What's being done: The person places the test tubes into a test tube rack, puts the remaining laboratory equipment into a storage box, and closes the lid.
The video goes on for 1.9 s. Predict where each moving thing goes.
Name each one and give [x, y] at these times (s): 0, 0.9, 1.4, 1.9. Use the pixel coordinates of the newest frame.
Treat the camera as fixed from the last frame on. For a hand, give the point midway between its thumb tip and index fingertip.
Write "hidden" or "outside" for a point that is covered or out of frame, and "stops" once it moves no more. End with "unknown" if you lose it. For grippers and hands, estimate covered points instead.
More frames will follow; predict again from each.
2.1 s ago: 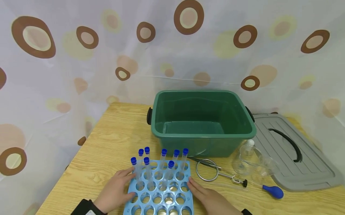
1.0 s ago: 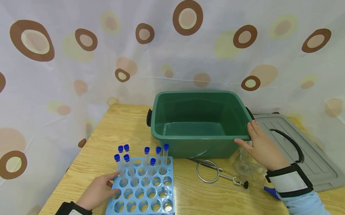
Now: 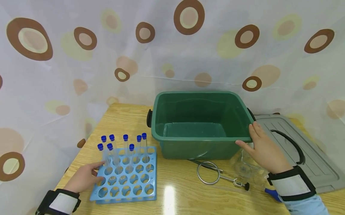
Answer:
light blue rack with blue-capped test tubes: [125, 174] [126, 153] [127, 142] [130, 140]
left hand: [112, 168] [114, 148] [117, 137] unknown

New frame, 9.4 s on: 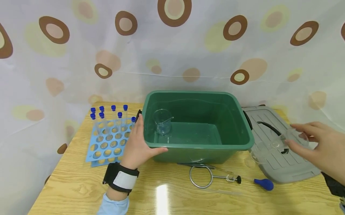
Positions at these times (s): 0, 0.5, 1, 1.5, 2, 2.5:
conical glass measuring cup: [286, 142] [265, 110] [206, 110] [181, 118] [175, 118] [174, 117]
right hand: [286, 131] [267, 101] [208, 104] [182, 112] [177, 113] [176, 114]

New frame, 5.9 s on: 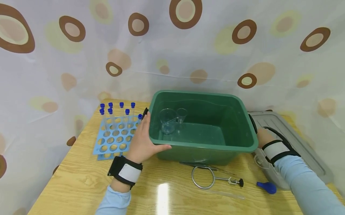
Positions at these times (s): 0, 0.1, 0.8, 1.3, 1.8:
glass alcohol lamp with white cap: hidden hidden [280, 107] [243, 110] [209, 117]

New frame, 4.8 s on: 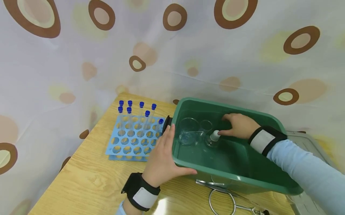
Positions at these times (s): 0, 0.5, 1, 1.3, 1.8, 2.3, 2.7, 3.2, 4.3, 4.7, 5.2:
small glass beaker: hidden [290, 200] [290, 198] [294, 196] [322, 173] [326, 161] [318, 154] [281, 145] [230, 138] [226, 138] hidden
right hand: [224, 127] [308, 155] [288, 188] [291, 186] [324, 168] [331, 151] [321, 145] [278, 140] [234, 135] [229, 136] unknown

